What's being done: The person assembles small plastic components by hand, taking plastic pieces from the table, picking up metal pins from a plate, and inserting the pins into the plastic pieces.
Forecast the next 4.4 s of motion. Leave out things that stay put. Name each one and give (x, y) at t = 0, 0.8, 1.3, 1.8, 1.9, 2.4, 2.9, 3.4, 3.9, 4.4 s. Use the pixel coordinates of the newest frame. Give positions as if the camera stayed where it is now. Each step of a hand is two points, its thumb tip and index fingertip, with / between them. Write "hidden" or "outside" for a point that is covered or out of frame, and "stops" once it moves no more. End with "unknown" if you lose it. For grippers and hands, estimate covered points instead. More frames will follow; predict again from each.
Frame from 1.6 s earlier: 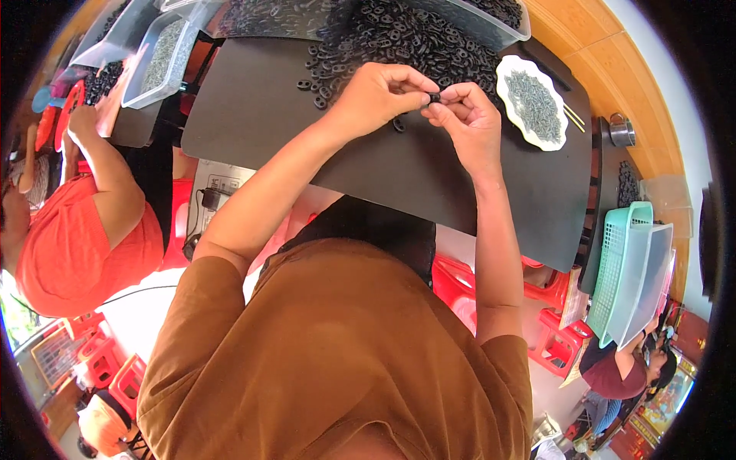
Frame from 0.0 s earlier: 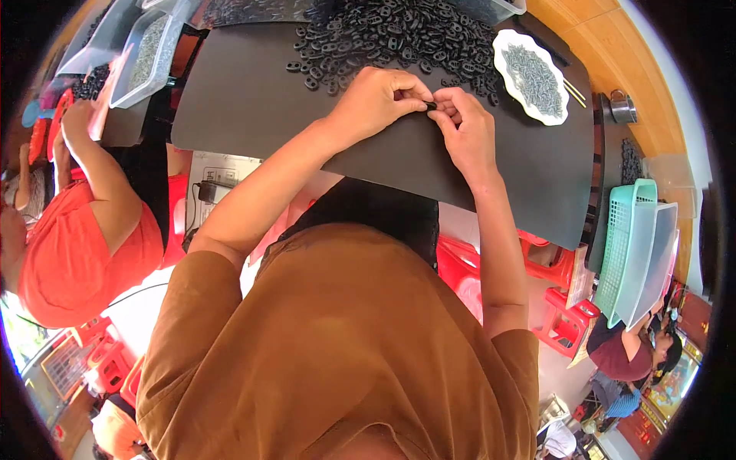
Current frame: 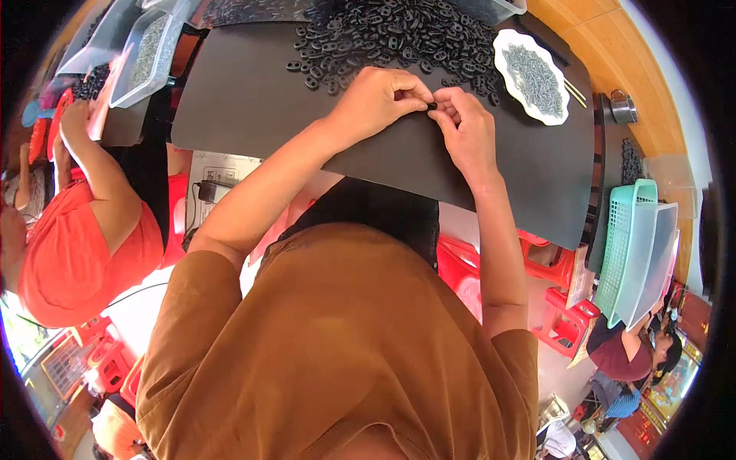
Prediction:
black oval plastic piece: hidden hidden hidden hidden hidden hidden (423, 71) (429, 66) (436, 61) (442, 56)
left hand: (422, 105)/(426, 98) (422, 109)/(422, 104) (424, 110)/(423, 106) (397, 107)/(403, 93) (395, 116)/(403, 100) (403, 94)/(406, 88) (412, 74)/(424, 68) (446, 89)/(450, 81) (436, 89)/(444, 80) (432, 52)/(436, 48)
right hand: (433, 113)/(438, 101) (433, 115)/(438, 109) (435, 111)/(440, 109) (476, 56)/(474, 48) (487, 2)/outside (533, 77)/(534, 74) (521, 76)/(521, 73) (527, 78)/(527, 78) (529, 74)/(531, 72) (459, 52)/(459, 48)

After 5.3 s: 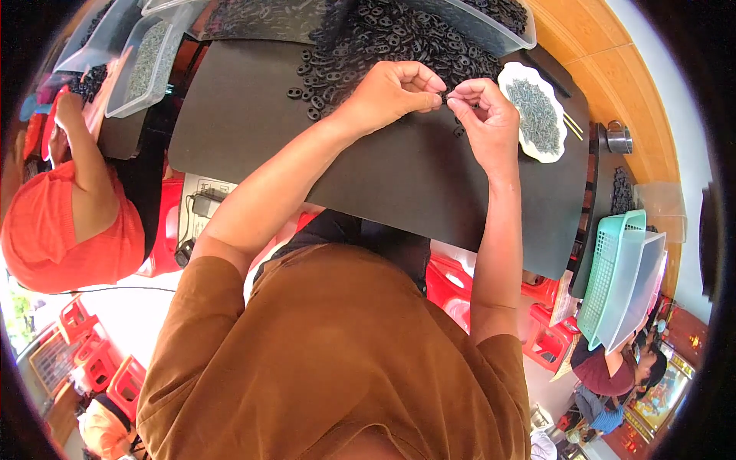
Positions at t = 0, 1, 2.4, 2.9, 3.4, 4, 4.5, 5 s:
black oval plastic piece: (444, 99) (443, 90) (468, 105) (471, 107) (457, 101) (446, 105) (440, 110) (434, 135)
black oval plastic piece: hidden hidden hidden hidden (446, 90) (447, 98) (440, 106) (434, 134)
left hand: (437, 101)/(439, 90) (441, 95)/(440, 88) (414, 104)/(423, 99) (436, 90)/(443, 83) (435, 90)/(446, 79) (438, 101)/(447, 90) (433, 111)/(439, 102) (427, 133)/(431, 129)
right hand: (451, 100)/(456, 92) (448, 88)/(448, 90) (475, 107)/(471, 99) (478, 106)/(474, 99) (459, 107)/(462, 100) (447, 110)/(450, 106) (437, 115)/(448, 109) (435, 140)/(443, 136)

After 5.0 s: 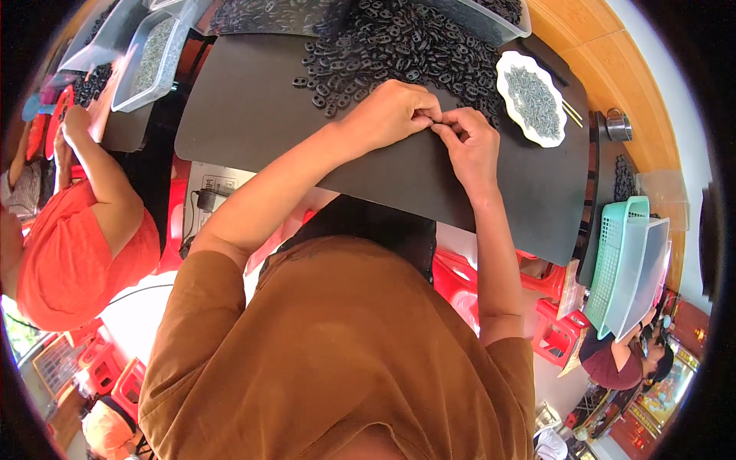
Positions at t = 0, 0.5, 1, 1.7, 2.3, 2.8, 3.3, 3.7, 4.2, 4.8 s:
left hand: (429, 120)/(433, 115) (430, 120)/(434, 117) (425, 107)/(431, 97) (462, 132)/(466, 118) (437, 119)/(444, 116) (458, 96)/(463, 94) (495, 86)/(493, 86) (507, 81)/(506, 83) (514, 69)/(513, 72) (509, 67)/(509, 73)
right hand: (437, 126)/(445, 122) (440, 126)/(448, 123) (464, 91)/(470, 92) (523, 97)/(526, 87) (530, 104)/(532, 101) (536, 98)/(534, 95) (500, 87)/(499, 84) (512, 84)/(512, 81) (526, 80)/(524, 77) (518, 80)/(518, 72)

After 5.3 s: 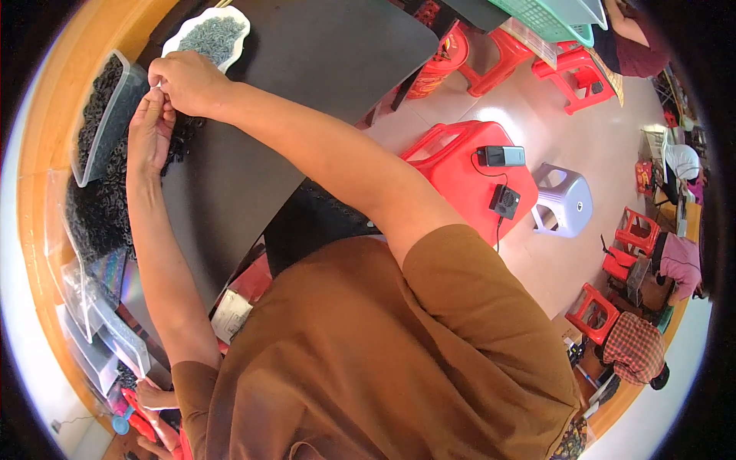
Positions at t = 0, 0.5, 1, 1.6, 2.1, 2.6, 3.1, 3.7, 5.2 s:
black oval plastic piece: hidden hidden (158, 93) (152, 162) (151, 169) (149, 166) (151, 167) (155, 164) (156, 134)
small metal pin: (158, 86) hidden hidden (147, 165) (145, 166) hidden hidden hidden hidden
left hand: (155, 92)/(163, 90) (169, 82)/(178, 80) (157, 96)/(159, 87) (152, 170)/(149, 161) (147, 180)/(148, 166) (147, 178)/(147, 164) (150, 177)/(148, 165) (154, 175)/(153, 166) (136, 204)/(133, 196)
right hand: (159, 86)/(154, 84) (174, 79)/(175, 74) (184, 48)/(185, 45) (149, 162)/(150, 161) (147, 163)/(143, 161) (156, 162)/(155, 161) (155, 167)/(157, 162) (160, 165)/(163, 162) (152, 132)/(156, 130)

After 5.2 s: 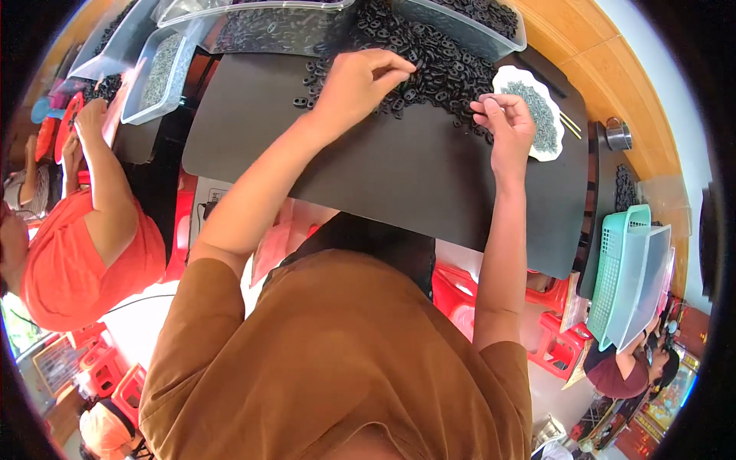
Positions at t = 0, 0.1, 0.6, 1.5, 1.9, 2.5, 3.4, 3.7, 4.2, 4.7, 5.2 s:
black oval plastic piece: (483, 101) (483, 101) (479, 101) (459, 100) (445, 107) (442, 105) (430, 134) (429, 136) (430, 140) hidden hidden
black oval plastic piece: hidden hidden hidden (427, 78) (439, 94) (442, 99) (430, 133) (429, 135) (430, 139) hidden hidden
left hand: (411, 82)/(414, 75) (421, 89)/(422, 83) (434, 95)/(442, 84) (421, 75)/(430, 67) (432, 98)/(439, 83) (435, 104)/(442, 91) (422, 136)/(426, 131) (420, 137)/(426, 132) (422, 138)/(424, 134) (427, 116)/(412, 108) (413, 117)/(409, 111)
right hand: (486, 99)/(485, 100) (490, 100)/(491, 97) (482, 105)/(484, 95) (460, 104)/(459, 97) (448, 110)/(449, 105) (444, 112)/(448, 108) (432, 142)/(437, 135) (432, 141)/(436, 135) (432, 142)/(439, 140) (487, 13)/(488, 11) (428, 128)/(427, 117)

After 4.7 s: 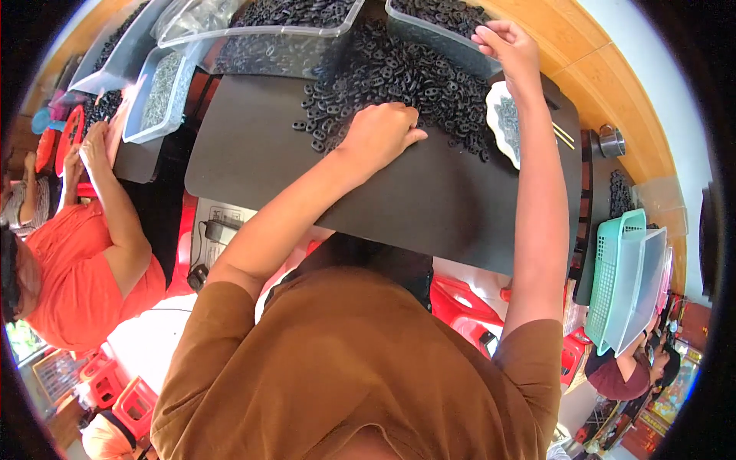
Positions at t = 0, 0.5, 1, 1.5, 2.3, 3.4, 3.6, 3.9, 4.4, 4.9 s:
left hand: (421, 136)/(406, 128) (408, 138)/(403, 133) (415, 160)/(428, 146) (407, 162)/(411, 156) (414, 130)/(417, 128) (426, 126)/(430, 121) (425, 122)/(428, 118) (425, 123)/(430, 120) (428, 128)/(431, 120) (428, 132)/(426, 129)
right hand: (478, 29)/(478, 26) (422, 148)/(421, 138) (636, 168)/(635, 168) (605, 149)/(605, 152) (517, 134)/(520, 133) (521, 139)/(521, 135) (521, 138)/(520, 133) (529, 132)/(528, 125) (503, 120)/(506, 114) (439, 124)/(445, 119)

